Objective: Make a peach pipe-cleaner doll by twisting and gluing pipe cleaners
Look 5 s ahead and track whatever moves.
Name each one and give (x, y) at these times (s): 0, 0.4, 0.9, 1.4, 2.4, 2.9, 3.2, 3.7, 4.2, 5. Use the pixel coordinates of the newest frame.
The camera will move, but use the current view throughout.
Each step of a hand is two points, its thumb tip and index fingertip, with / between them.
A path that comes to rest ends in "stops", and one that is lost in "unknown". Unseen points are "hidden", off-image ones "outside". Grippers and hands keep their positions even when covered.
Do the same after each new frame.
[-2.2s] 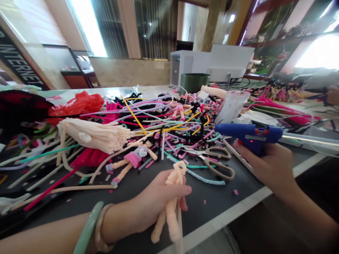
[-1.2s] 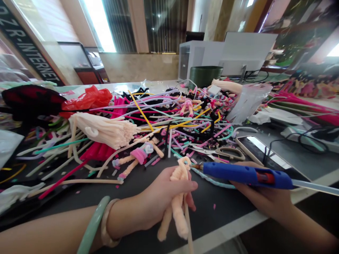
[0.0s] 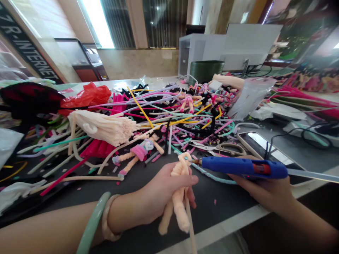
blue hot glue gun: (246, 168) (247, 167) (248, 165) (249, 163) (253, 168) stops

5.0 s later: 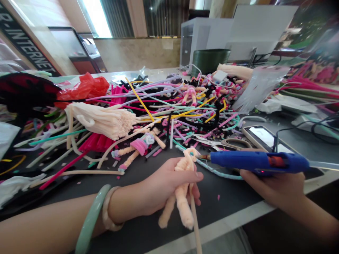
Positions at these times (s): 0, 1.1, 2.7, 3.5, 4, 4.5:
blue hot glue gun: (261, 162) (259, 162) hidden (319, 120) stops
smartphone in a beige case: (274, 144) (274, 144) (274, 144) (274, 144) (274, 144) (286, 150)

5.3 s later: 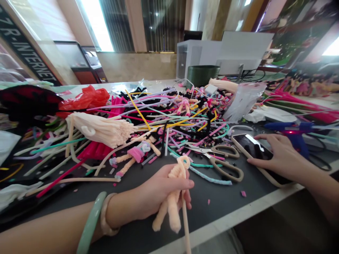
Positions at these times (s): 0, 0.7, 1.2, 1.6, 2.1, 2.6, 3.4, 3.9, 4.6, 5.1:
right hand: (246, 157)/(253, 139) (257, 158)/(260, 134) (272, 162)/(263, 137) (267, 147)/(263, 135) (270, 154)/(265, 154) (271, 158)/(265, 154) (278, 159)/(264, 155) (275, 161)/(265, 149) (282, 169)/(269, 150) (276, 162)/(261, 158)

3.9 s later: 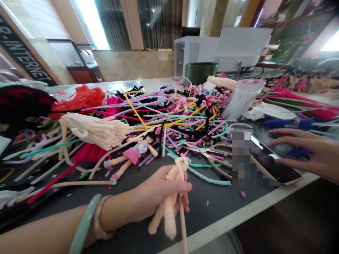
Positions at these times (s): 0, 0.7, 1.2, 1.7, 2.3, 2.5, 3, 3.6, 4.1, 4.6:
smartphone in a beige case: (266, 157) (266, 157) (266, 157) (266, 157) (265, 156) (265, 156) (258, 144) (250, 140) (247, 140) (244, 139)
right hand: (275, 160)/(265, 148) (281, 167)/(268, 148) (275, 161)/(260, 157) (274, 154)/(267, 156) (271, 177)/(263, 139) (273, 184)/(259, 140) (259, 162)/(259, 131) (252, 155)/(253, 130) (249, 148)/(249, 130) (206, 191)/(207, 180)

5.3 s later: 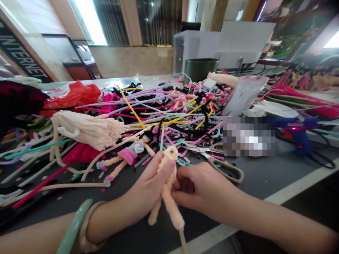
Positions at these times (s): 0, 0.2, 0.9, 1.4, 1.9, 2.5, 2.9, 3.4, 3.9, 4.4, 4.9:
peach pipe-cleaner doll: (166, 182) (168, 180) (167, 180) (166, 184) (165, 187) (165, 187) (164, 184) (161, 185) (161, 186) (164, 194) (167, 195)
left hand: (177, 158)/(175, 166) (176, 158)/(175, 169) (176, 160)/(176, 169) (175, 162)/(175, 175) (179, 160)/(180, 169) (177, 161)/(177, 176) (173, 158)/(175, 171) (171, 163)/(171, 171) (168, 155)/(170, 172) (174, 184)/(180, 187) (182, 191)/(182, 196)
right hand: (172, 194)/(180, 197) (174, 192)/(181, 194) (188, 178)/(185, 191) (187, 176)/(188, 191) (187, 170)/(187, 186) (191, 166)/(197, 190) (188, 172)/(207, 193) (191, 171)/(206, 193) (189, 169)/(199, 189) (185, 169)/(190, 187) (185, 169)/(193, 187)

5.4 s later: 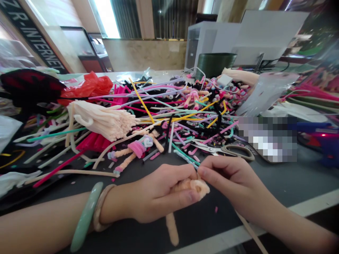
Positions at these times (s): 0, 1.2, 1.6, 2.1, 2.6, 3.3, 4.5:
peach pipe-cleaner doll: (177, 193) (174, 190) (173, 187) (171, 182) (171, 181) (171, 178) (172, 178)
left hand: (201, 193)/(194, 200) (201, 185)/(193, 191) (201, 178)/(183, 188) (196, 167)/(186, 182) (192, 160)/(189, 174) (197, 165)/(189, 165) (189, 158)/(191, 159)
right hand: (199, 169)/(203, 187) (204, 174)/(197, 176) (206, 188)/(195, 187) (207, 196)/(193, 186) (207, 189)/(198, 188) (203, 188)/(193, 189) (203, 178)/(201, 186)

